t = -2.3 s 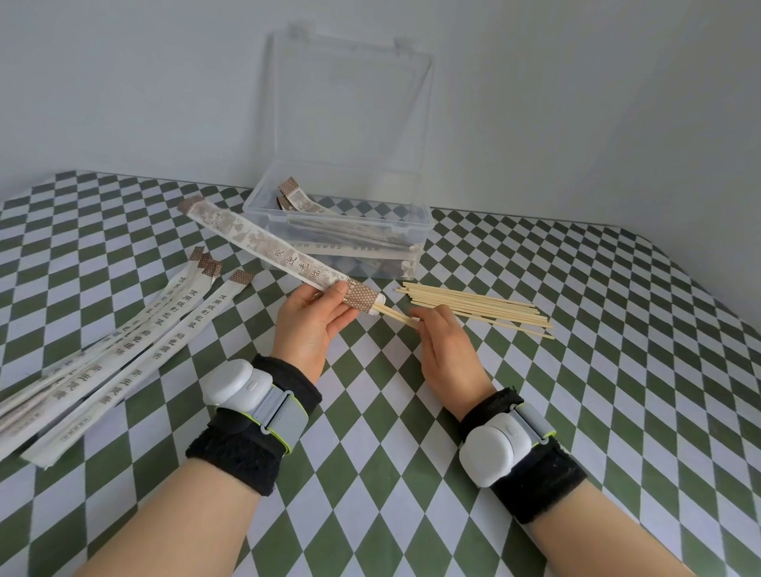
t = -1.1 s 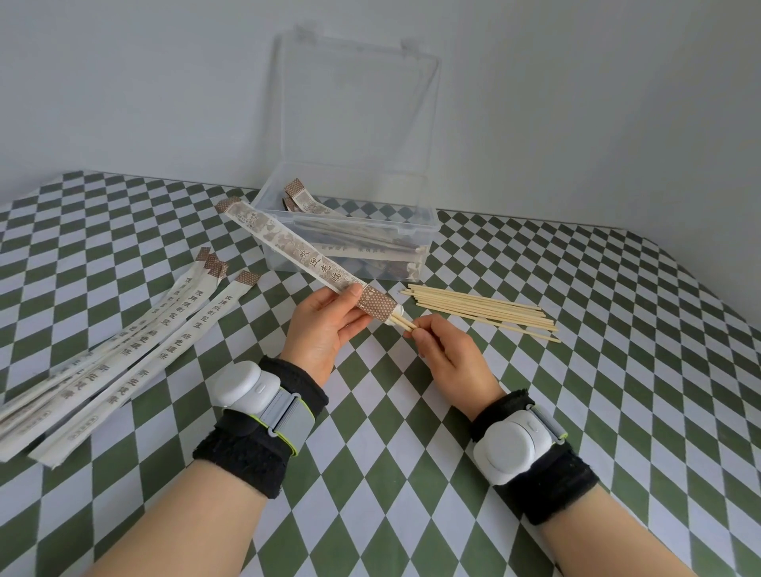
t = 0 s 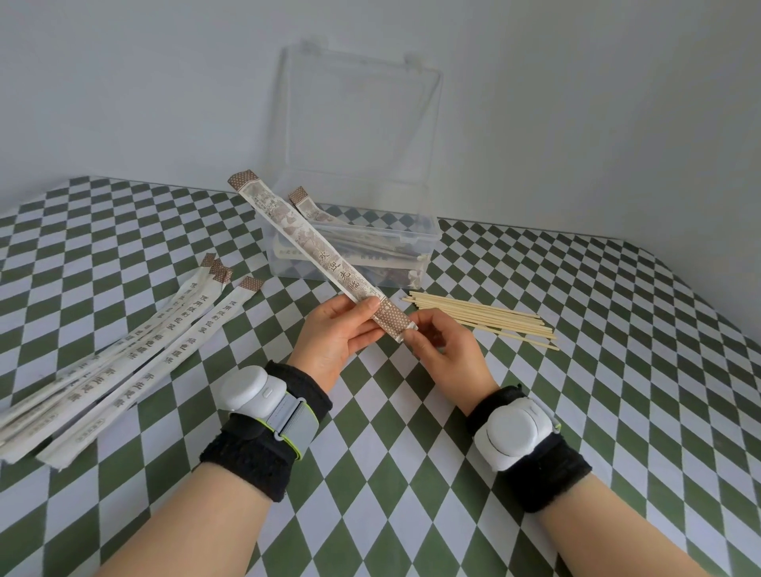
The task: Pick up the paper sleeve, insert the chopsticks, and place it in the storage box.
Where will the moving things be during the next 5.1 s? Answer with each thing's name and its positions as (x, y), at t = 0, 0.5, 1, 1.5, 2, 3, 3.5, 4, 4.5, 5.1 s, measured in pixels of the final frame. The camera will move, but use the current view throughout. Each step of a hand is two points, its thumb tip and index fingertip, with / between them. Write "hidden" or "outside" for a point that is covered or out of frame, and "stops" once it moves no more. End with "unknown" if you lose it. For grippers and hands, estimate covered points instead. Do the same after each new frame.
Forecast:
printed paper sleeve: (321, 253) (353, 169) (348, 232) (348, 233) hidden hidden hidden hidden hidden hidden
printed paper sleeve: (160, 368) (160, 368) (160, 368) (160, 368) (160, 368) (268, 301) (331, 314) (329, 285) (358, 293) (333, 279)
left hand: (375, 298)/(378, 285) (344, 279)/(362, 281) (328, 277)/(353, 282) (325, 279)/(354, 284) (298, 287)/(305, 290) (294, 261)/(300, 261) (321, 283)/(321, 277) (335, 275)/(338, 273) (374, 290)/(378, 290) (378, 297)/(378, 284)
right hand: (403, 331)/(400, 322) (430, 235)/(428, 228) (402, 215)/(431, 250) (404, 210)/(431, 255) (425, 325)/(419, 334) (420, 327)/(405, 327) (386, 365)/(390, 359) (409, 339)/(403, 338) (417, 329)/(412, 321) (417, 333)/(411, 320)

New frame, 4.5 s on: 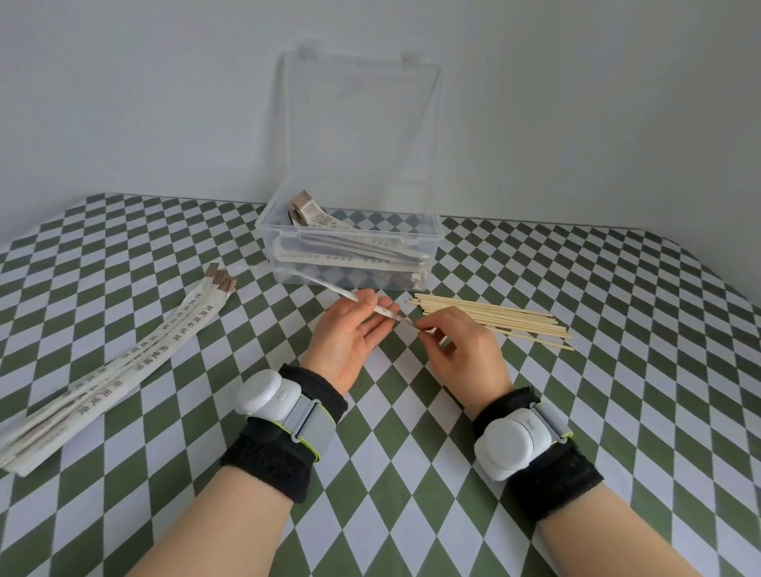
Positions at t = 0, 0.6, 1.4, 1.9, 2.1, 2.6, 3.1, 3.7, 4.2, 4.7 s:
printed paper sleeve: (354, 299) (328, 286) (319, 296) (314, 295) (314, 295) (302, 300) (301, 299) (313, 288) (335, 294) (322, 280)
pair of wooden chopsticks: hidden hidden (507, 334) (474, 327) (475, 334) (448, 329) (447, 336) (434, 338) (445, 336) (437, 328)
left hand: (374, 295)/(378, 294) (378, 302)/(377, 289) (344, 284)/(358, 290) (339, 285)/(353, 290) (340, 285)/(352, 290) (330, 288)/(343, 291) (326, 287)/(339, 290) (355, 286)/(362, 283) (391, 312)/(392, 300) (372, 294)/(376, 290)
right hand: (420, 333)/(414, 324) (420, 338)/(413, 324) (430, 329)/(424, 323) (479, 322)/(479, 320) (478, 330)/(478, 331) (449, 327)/(442, 324) (449, 335)/(441, 336) (440, 338)/(431, 336) (439, 337)/(429, 311) (447, 329)/(440, 329)

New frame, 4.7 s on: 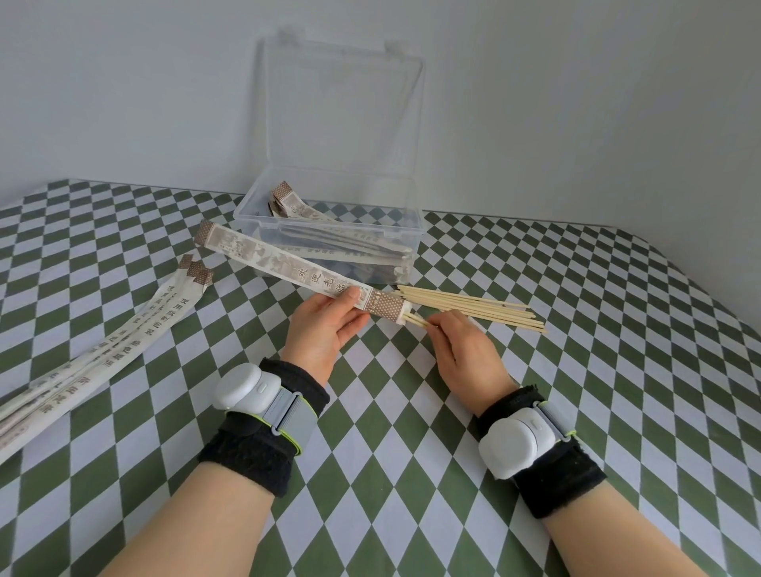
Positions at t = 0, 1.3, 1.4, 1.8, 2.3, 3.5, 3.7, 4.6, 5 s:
printed paper sleeve: (303, 272) (307, 270) (309, 271) (322, 277) (320, 270) (338, 216) (333, 229) hidden hidden
left hand: (354, 287)/(359, 283) (353, 285)/(358, 281) (353, 284)/(358, 281) (361, 289)/(366, 285) (372, 293)/(375, 287) (318, 271)/(343, 275) (317, 272)/(341, 276) (249, 281)/(257, 279) (176, 327)/(148, 315)
right hand: (429, 322)/(422, 323) (430, 317)/(415, 328) (431, 317)/(415, 329) (425, 320)/(415, 332) (420, 325)/(414, 334) (403, 205)/(406, 223) (382, 207)/(415, 250) (413, 324)/(403, 323) (418, 333)/(404, 328)

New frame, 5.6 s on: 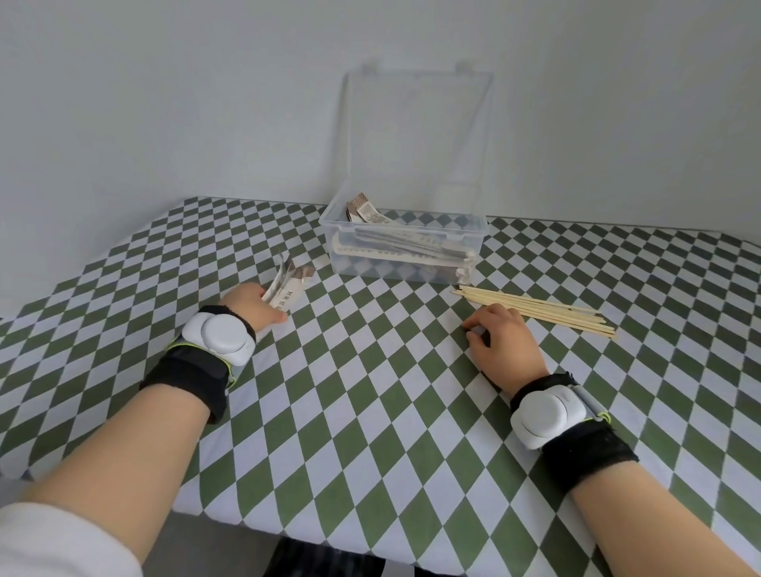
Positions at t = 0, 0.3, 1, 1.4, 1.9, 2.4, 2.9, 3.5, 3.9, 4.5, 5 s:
printed paper sleeve: hidden (297, 289) (294, 295) (272, 272) (337, 267) (380, 307) (374, 284) (376, 279) (376, 281) (374, 279) (362, 282)
printed paper sleeve: (287, 294) (304, 352) (281, 367) stops
printed paper sleeve: hidden hidden (288, 307) (254, 334) stops
left hand: (285, 314)/(266, 311) (303, 297)/(296, 302) (296, 288)/(275, 299) (258, 271)/(259, 275) (339, 232)/(347, 219) (371, 284)/(368, 273) (376, 269)/(383, 265) (383, 270)/(392, 277) (383, 271)/(392, 276) (392, 277)/(400, 281) (355, 277)/(382, 286)
right hand: (476, 328)/(461, 324) (477, 329)/(462, 324) (477, 328)/(462, 324) (477, 327)/(461, 324) (474, 328)/(460, 324) (451, 328)/(437, 330) (445, 330)/(441, 331) (451, 331)/(441, 319) (451, 327)/(445, 336) (445, 327)/(443, 335) (528, 307)/(520, 305)

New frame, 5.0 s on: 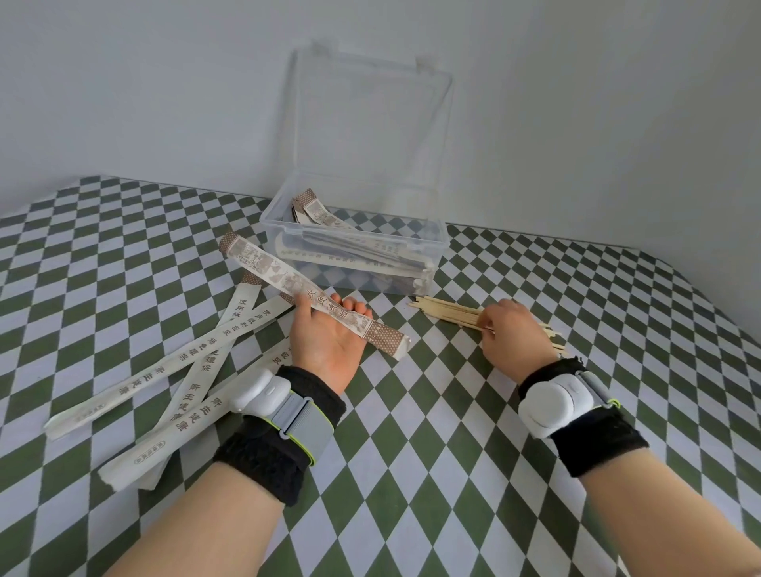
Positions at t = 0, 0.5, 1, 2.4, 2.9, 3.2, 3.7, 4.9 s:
printed paper sleeve: (312, 294) (313, 293) (307, 294) (298, 294) (323, 293) (336, 296) (327, 285) (341, 281)
pair of wooden chopsticks: (478, 325) (472, 339) (441, 333) (444, 357) (435, 349) (447, 355) (435, 338) (434, 341)
left hand: (304, 288)/(335, 300) (312, 288)/(338, 297) (305, 289)/(333, 296) (295, 287)/(324, 292) (376, 306)/(375, 290) (388, 315)/(388, 301) (380, 305)/(379, 292) (376, 297)/(378, 290)
right hand: (486, 322)/(477, 319) (472, 337)/(475, 338) (443, 335)/(434, 341) (449, 351)/(428, 341) (436, 346)/(431, 328) (437, 351)/(432, 324) (437, 341)/(431, 340) (437, 340)/(424, 352)

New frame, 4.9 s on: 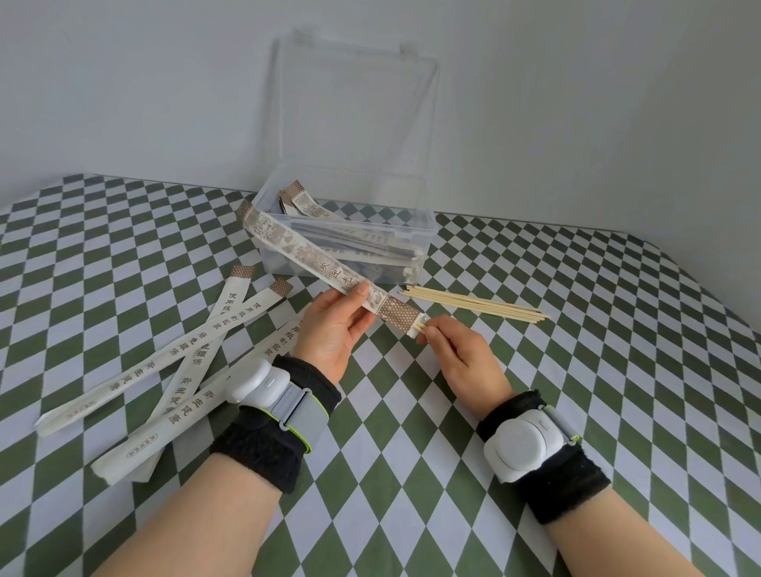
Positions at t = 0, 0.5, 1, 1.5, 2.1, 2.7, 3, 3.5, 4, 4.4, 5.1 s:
printed paper sleeve: (329, 270) (330, 268) (338, 263) (317, 263) (344, 210) (340, 224) hidden hidden hidden hidden hidden
printed paper sleeve: (204, 400) (204, 400) (204, 400) (204, 400) (204, 400) (204, 400) (204, 400) (263, 366) (324, 320) (330, 320) (340, 296)
left hand: (366, 286)/(367, 278) (364, 282)/(365, 274) (374, 286)/(376, 278) (351, 275)/(351, 264) (333, 272)/(350, 270) (325, 272)/(350, 272) (323, 274)/(333, 272) (294, 349)/(284, 325) (316, 261)/(323, 260) (295, 278)/(305, 279) (382, 294)/(380, 296)
right hand: (427, 327)/(415, 339) (419, 330)/(410, 333) (416, 330)/(412, 332) (408, 298)/(398, 299) (415, 210)/(410, 215) (398, 192)/(398, 230) (471, 206)/(434, 234) (453, 298)/(422, 319) (434, 307)/(410, 323) (386, 352)/(391, 360) (413, 334)/(404, 319)

